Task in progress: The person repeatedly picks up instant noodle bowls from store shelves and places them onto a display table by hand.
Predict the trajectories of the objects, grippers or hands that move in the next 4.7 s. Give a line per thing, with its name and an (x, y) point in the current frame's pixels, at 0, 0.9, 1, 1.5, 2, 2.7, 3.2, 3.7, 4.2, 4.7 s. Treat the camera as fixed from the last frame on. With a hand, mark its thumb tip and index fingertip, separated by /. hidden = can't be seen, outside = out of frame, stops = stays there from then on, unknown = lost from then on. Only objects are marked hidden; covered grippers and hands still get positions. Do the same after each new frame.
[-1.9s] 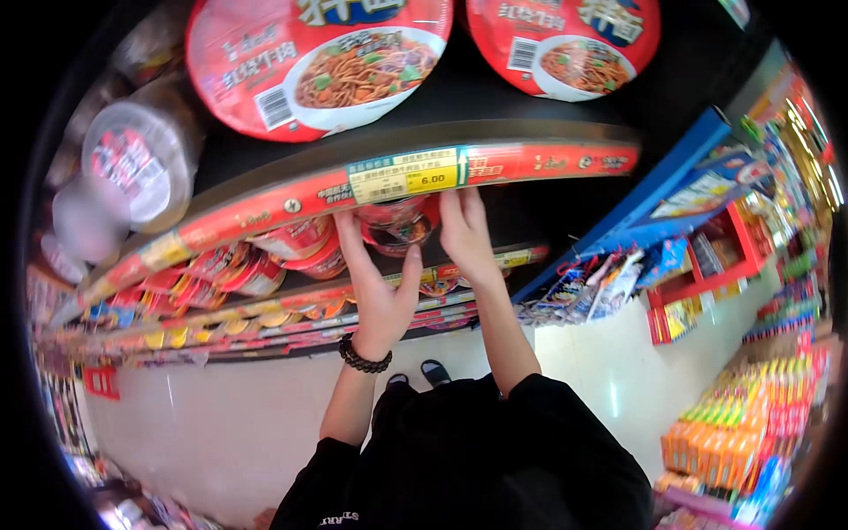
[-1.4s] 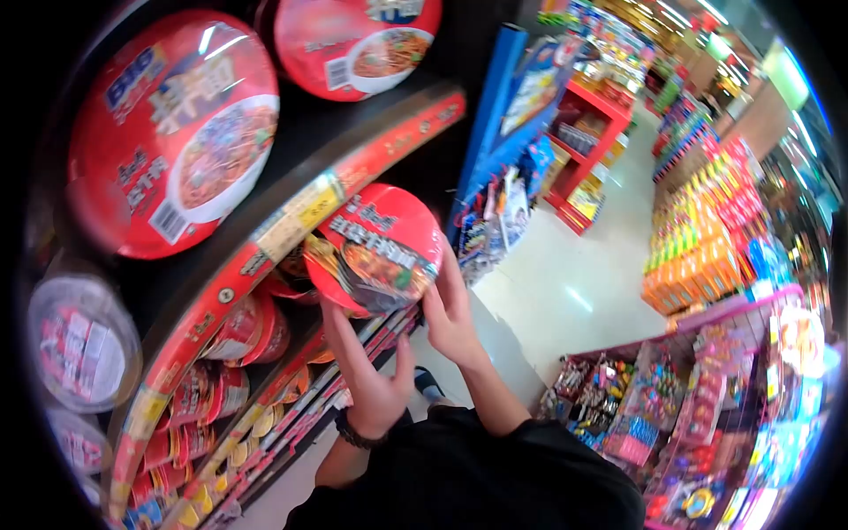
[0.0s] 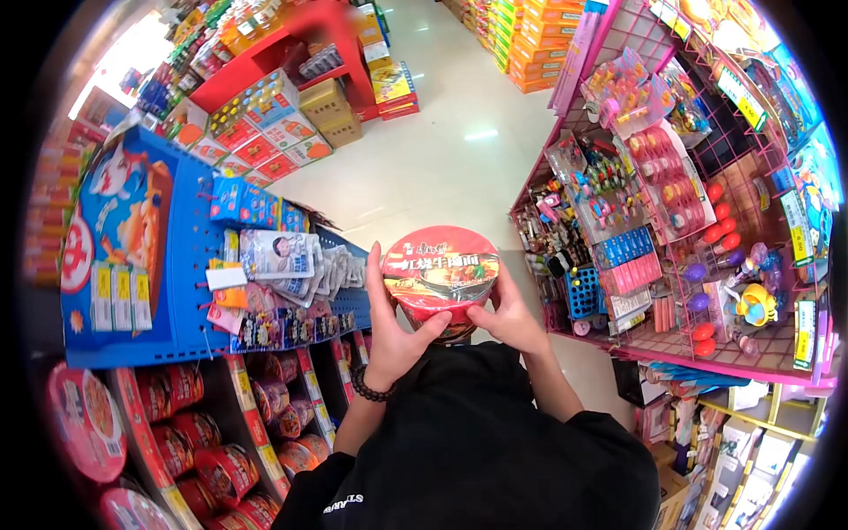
red instant noodle bowl: (440, 274) (422, 69) (414, 63) (400, 18) outside outside outside stops
left hand: (449, 313)/(376, 246) (415, 65)/(385, 50) (407, 57)/(379, 46) (399, 18)/(385, 13) outside outside outside outside (405, 9)/(416, 4) (443, 47)/(457, 46)
right hand: (461, 310)/(477, 245) (429, 79)/(442, 60) (422, 69)/(433, 52) (409, 10)/(413, 4) outside outside outside outside (423, 24)/(429, 21) (453, 54)/(461, 55)

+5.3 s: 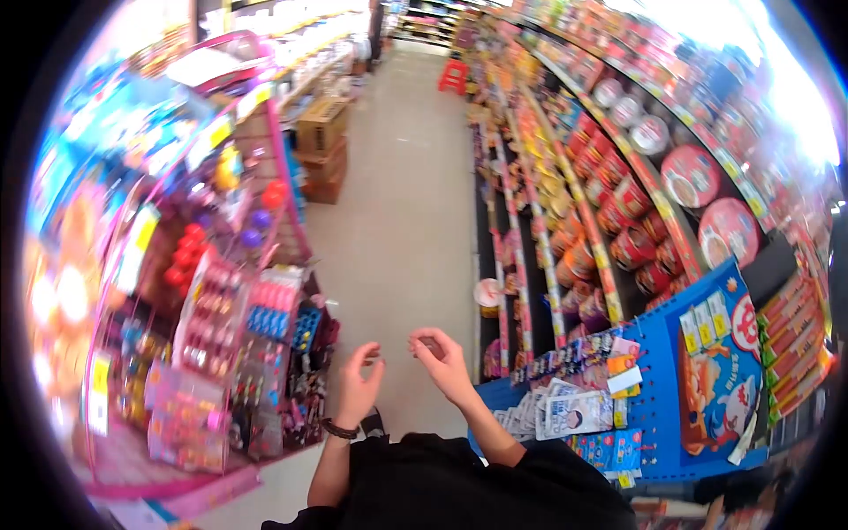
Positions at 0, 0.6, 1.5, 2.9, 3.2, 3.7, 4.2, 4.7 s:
red instant noodle bowl: (633, 248) (633, 248) (631, 249) (522, 229) (469, 256) (435, 373) (415, 456) outside
left hand: (382, 362)/(377, 344) (476, 268)/(478, 258) (613, 229)/(626, 216) (505, 190)/(558, 219) (467, 210)/(509, 262) (446, 326)/(476, 394) (432, 426)/(447, 477) outside
right hand: (415, 345)/(412, 337) (505, 253)/(503, 248) (643, 252)/(651, 261) (498, 200)/(501, 219) (461, 219)/(444, 256) (442, 329)/(404, 392) (415, 429)/(391, 486) outside

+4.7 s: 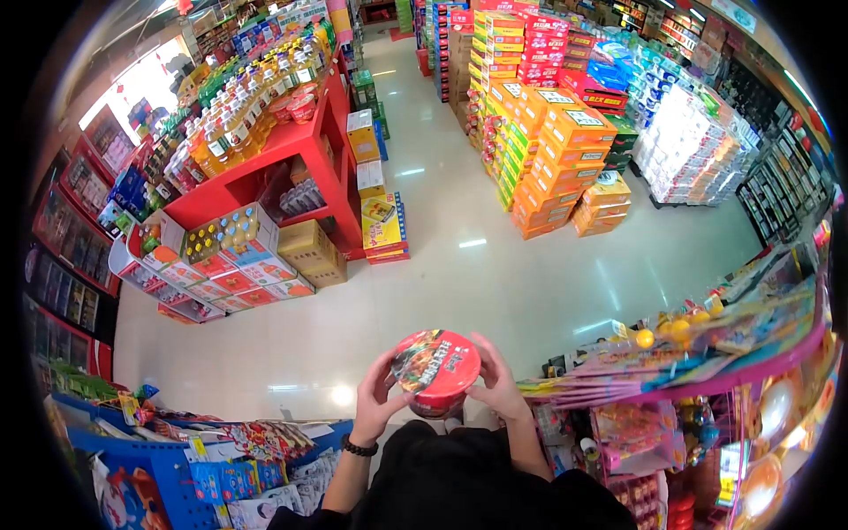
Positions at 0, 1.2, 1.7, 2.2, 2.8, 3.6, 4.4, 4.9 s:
red instant noodle bowl: (436, 370) (269, 177) (261, 119) (269, 114) (266, 117) hidden hidden hidden
left hand: (414, 395)/(396, 350) (267, 191)/(251, 182) (265, 130)/(251, 119) (273, 125)/(264, 113) (256, 146)/(249, 141) (266, 306)/(258, 318) (364, 529)/outside outside
right hand: (460, 392)/(475, 333) (279, 183)/(290, 158) (267, 127)/(276, 107) (273, 120)/(281, 110) (265, 127)/(277, 115) (263, 320)/(264, 329) outside outside

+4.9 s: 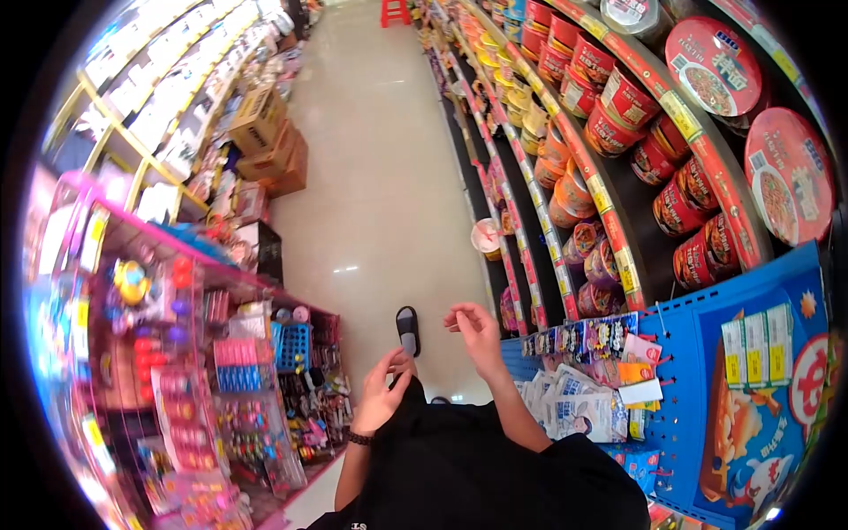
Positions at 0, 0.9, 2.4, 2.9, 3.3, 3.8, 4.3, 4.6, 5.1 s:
red instant noodle bowl with yellow-green lid patch: (627, 101) (627, 101) (471, 55) (385, 89) (309, 144) (283, 222) (255, 322) (169, 451) outside
left hand: (409, 374)/(401, 350) (539, 109)/(553, 92) (469, 44)/(494, 67) (410, 89)/(405, 117) (323, 124)/(346, 173) (289, 183)/(319, 254) (260, 256)/(287, 373) (228, 398)/(283, 503) (293, 466)/outside
right hand: (458, 314)/(451, 310) (607, 120)/(628, 129) (433, 60)/(430, 70) (386, 78)/(345, 97) (319, 118)/(261, 173) (279, 191)/(246, 256) (279, 284)/(270, 356) unknown

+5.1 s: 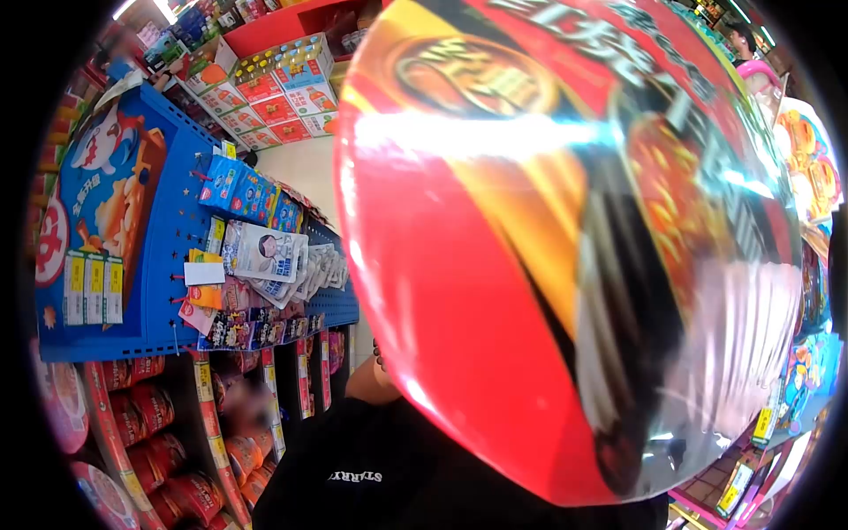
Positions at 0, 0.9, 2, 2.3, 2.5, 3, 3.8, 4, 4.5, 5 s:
red instant noodle bowl with yellow-green lid patch: (570, 225) outside outside outside outside outside stops
left hand: (518, 348)/(485, 238) (461, 34)/outside outside outside outside outside outside outside (396, 28)/(394, 21) (400, 85)/(396, 71)

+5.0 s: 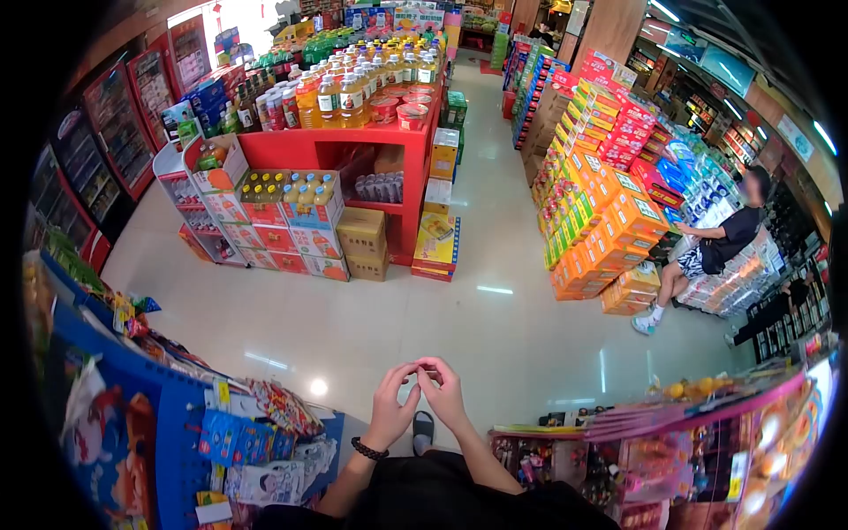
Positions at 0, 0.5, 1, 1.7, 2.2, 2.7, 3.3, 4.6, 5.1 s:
red instant noodle bowl: hidden hidden hidden hidden hidden hidden hidden (412, 449) (415, 296)
left hand: (419, 386)/(416, 365) outside outside unknown
right hand: (420, 369)/(417, 362) outside outside unknown

